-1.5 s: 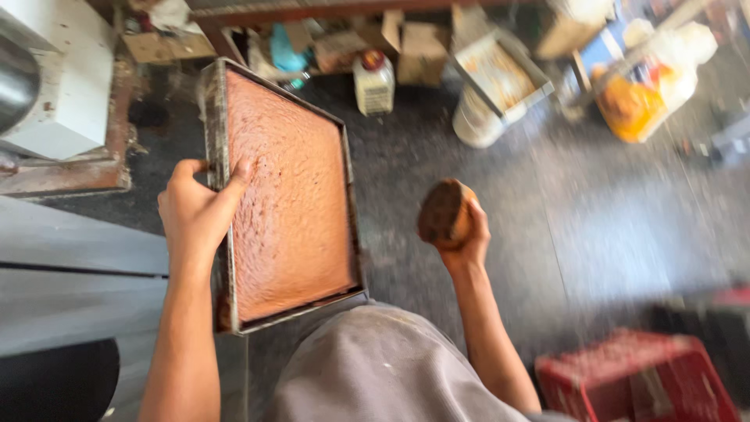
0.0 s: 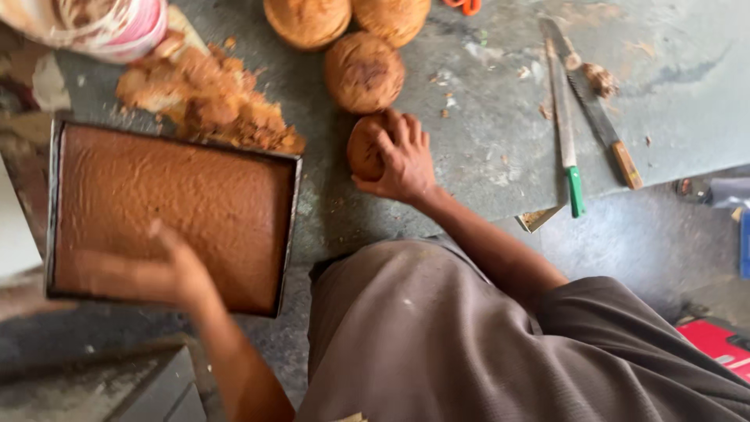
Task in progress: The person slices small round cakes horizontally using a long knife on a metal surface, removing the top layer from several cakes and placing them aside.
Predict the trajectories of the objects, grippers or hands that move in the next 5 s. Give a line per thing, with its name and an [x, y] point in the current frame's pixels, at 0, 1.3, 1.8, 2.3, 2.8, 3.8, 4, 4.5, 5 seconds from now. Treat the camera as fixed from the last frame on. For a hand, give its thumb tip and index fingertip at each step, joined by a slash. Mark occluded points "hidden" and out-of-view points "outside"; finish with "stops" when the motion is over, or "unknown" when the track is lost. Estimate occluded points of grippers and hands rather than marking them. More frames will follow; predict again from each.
small round chocolate cake: [373, 148] [360, 137] stops
serrated knife with wooden handle: [589, 103] [589, 103] [579, 118] [467, 145] [485, 131] [513, 127] [506, 125] [479, 131] [449, 124]
long knife with green handle: [565, 129] [565, 129] [565, 129] [575, 127] [587, 125] [519, 149] [617, 127] [572, 161] [561, 147]
left hand: [156, 226]/[78, 261] [489, 203]/[472, 179] [580, 230]/[561, 212] [450, 201]/[420, 212] [455, 170]/[433, 175] [486, 166]/[452, 159] [464, 165]/[453, 136] [431, 182]/[384, 158] [415, 166]/[362, 159]
right hand: [359, 180]/[369, 122] [591, 187]/[596, 152] [592, 168]/[587, 145] [582, 161]/[589, 141] [603, 171]/[597, 148] [541, 209]/[539, 177] [614, 185]/[616, 155] [575, 193]/[567, 170] [560, 184]/[572, 152]

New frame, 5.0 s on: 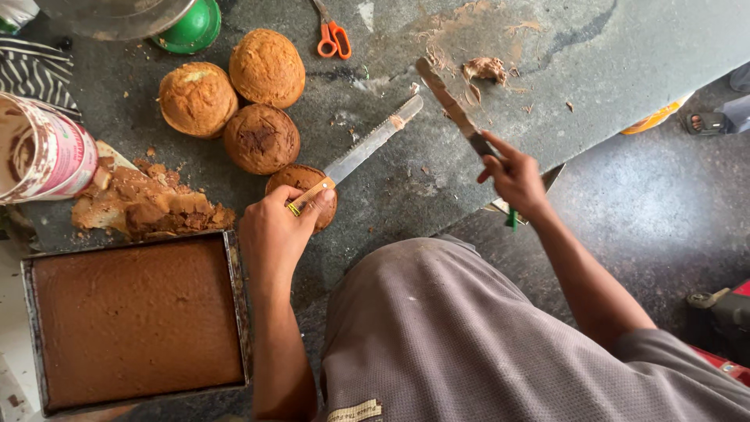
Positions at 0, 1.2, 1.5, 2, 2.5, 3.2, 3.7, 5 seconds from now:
serrated knife with wooden handle: [357, 155] [384, 158] [368, 152] [375, 156] [376, 164] [369, 138] [505, 41] [583, 24]
long knife with green handle: [471, 132] [489, 147] [452, 183] [478, 137] [486, 140] [565, 138] [573, 156] [494, 156]
left hand: [331, 193]/[301, 204] [336, 199]/[350, 218] [329, 199]/[340, 217] [330, 204]/[340, 220] [351, 217]/[330, 218] [341, 193]/[326, 190] [487, 80]/[476, 89] [324, 220]/[296, 207]
right hand: [487, 160]/[486, 132] [503, 169]/[502, 145] [472, 199]/[463, 178] [494, 163]/[487, 143] [501, 164]/[492, 147] [559, 171]/[571, 138] [581, 194]/[592, 171] [505, 180]/[503, 165]

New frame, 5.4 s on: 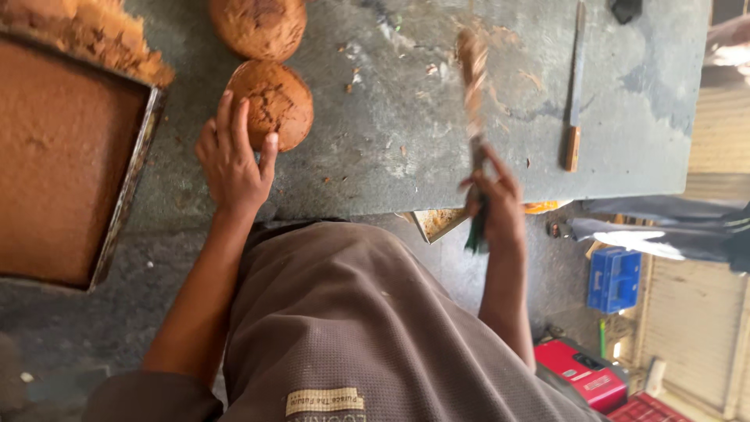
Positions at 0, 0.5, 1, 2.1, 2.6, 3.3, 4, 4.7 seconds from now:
long knife with green handle: [475, 135] [540, 106] [470, 179] [427, 142] [420, 127] [416, 130] [479, 95] [475, 96]
left hand: [270, 135]/[241, 102] [260, 141]/[227, 107] [263, 137]/[231, 104] [265, 147]/[233, 115] [260, 150]/[228, 119] [257, 147]/[226, 116] [262, 146]/[230, 115] [272, 152]/[242, 122]
right hand: [480, 178]/[485, 152] [523, 156]/[529, 131] [473, 204]/[478, 190] [435, 180]/[442, 161] [434, 168]/[438, 146] [429, 163]/[434, 142] [475, 141]/[473, 115] [469, 125]/[474, 120]

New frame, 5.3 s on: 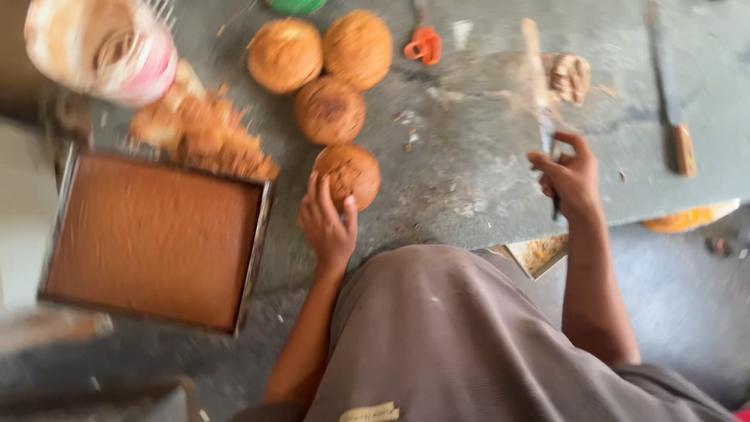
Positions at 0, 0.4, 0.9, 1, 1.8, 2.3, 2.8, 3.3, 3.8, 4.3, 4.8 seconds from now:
small round chocolate cake: [346, 177] [363, 161] [368, 187] [377, 199] [391, 157] [387, 170] [358, 174] [356, 186] [359, 199] [377, 182] [376, 183]
long knife with green handle: [543, 117] [520, 131] [515, 139] [510, 141] [502, 138] [499, 149] stops
round printed paper cake liner: hidden hidden hidden hidden hidden [388, 178] [390, 173] [391, 185] [393, 197] [403, 187] [400, 187]
left hand: [349, 198]/[325, 177] [402, 177]/[354, 139] [399, 196]/[348, 154] [409, 204]/[356, 166] [423, 182]/[386, 123] [337, 145]/[385, 141] [388, 212]/[335, 142] [387, 232]/[344, 153] [382, 255]/[357, 165] [407, 228]/[367, 150] [401, 233]/[368, 150]
right hand: [534, 157]/[553, 136] [525, 156]/[514, 156] [522, 172]/[528, 164] [520, 175]/[524, 167] [504, 168]/[511, 165] [508, 174]/[525, 166] [386, 182]/[388, 176] [377, 200]/[381, 192] [401, 164]/[392, 175] [401, 187]/[403, 183] [386, 196]/[386, 190]

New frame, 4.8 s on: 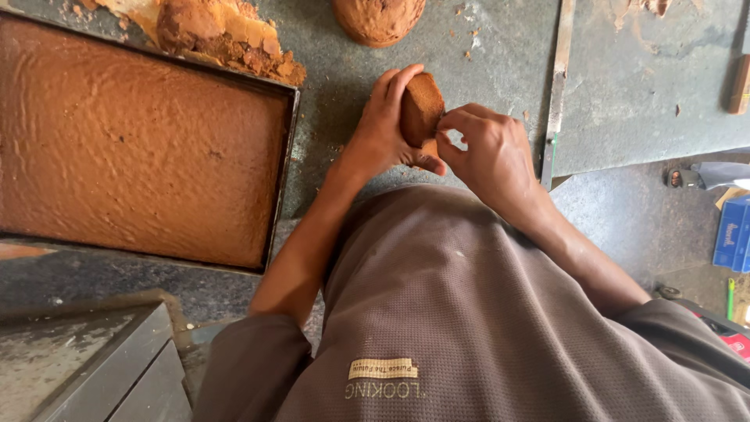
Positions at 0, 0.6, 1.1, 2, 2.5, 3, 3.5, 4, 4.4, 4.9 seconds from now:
small round chocolate cake: [422, 111] [422, 113] [405, 119] [405, 127] [355, 130] [370, 149] [386, 116] [411, 125] stops
round printed paper cake liner: [442, 117] [442, 122] [413, 125] [408, 98] [518, 80] [332, 106] [18, 150] [18, 150] [18, 150] [31, 168]
left hand: [444, 177]/[420, 66] [441, 177]/[418, 70] [419, 176]/[406, 68] [390, 151]/[409, 73] [272, 93]/[388, 75] [328, 114]/[370, 91] [415, 120]/[375, 58] [244, 57]/[210, 30] [170, 119]/[134, 109] [107, 163]/[52, 162]
right hand: [442, 135]/[442, 127] [447, 137]/[443, 127] [445, 147]/[447, 128] [493, 85]/[476, 84] [593, 68]/[580, 72] [463, 136]/[441, 87] [613, 111]/[602, 106] [535, 134]/[545, 126] [518, 143]/[526, 135] [530, 153]/[531, 155]

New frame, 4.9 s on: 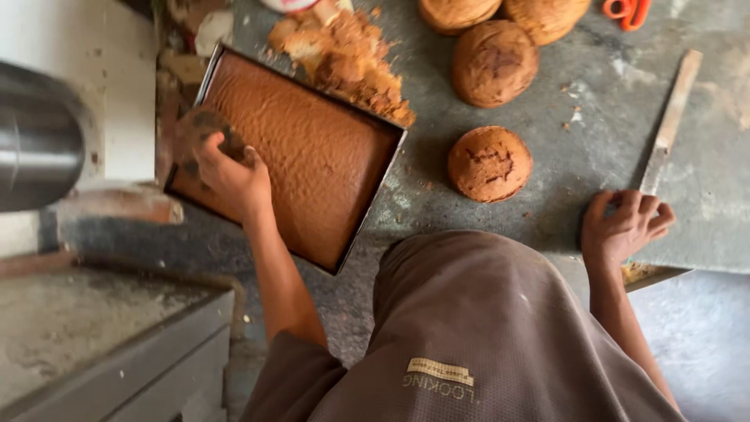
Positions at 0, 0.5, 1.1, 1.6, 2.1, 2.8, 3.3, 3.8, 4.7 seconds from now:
small round chocolate cake: [489, 164] [489, 164] [489, 164] [512, 139] [511, 131] [510, 132] [510, 133] [513, 131] [511, 136]
long knife with green handle: [660, 147] [670, 147] [664, 183] [559, 173] [560, 175] [549, 171] [549, 178] [540, 174] [521, 178]
left hand: [251, 148]/[219, 139] [212, 156]/[192, 150] [470, 215]/[462, 135] [505, 187]/[484, 107] [515, 132]/[484, 90] [515, 133]/[486, 96] [513, 130]/[484, 96] stops
right hand: [611, 207]/[612, 210] [634, 204]/[639, 203] [655, 207]/[654, 203] [561, 190]/[555, 207] [558, 192]/[557, 224] [549, 192]/[551, 223] [553, 197]/[555, 229] [543, 200]/[546, 232] [531, 202]/[529, 228]

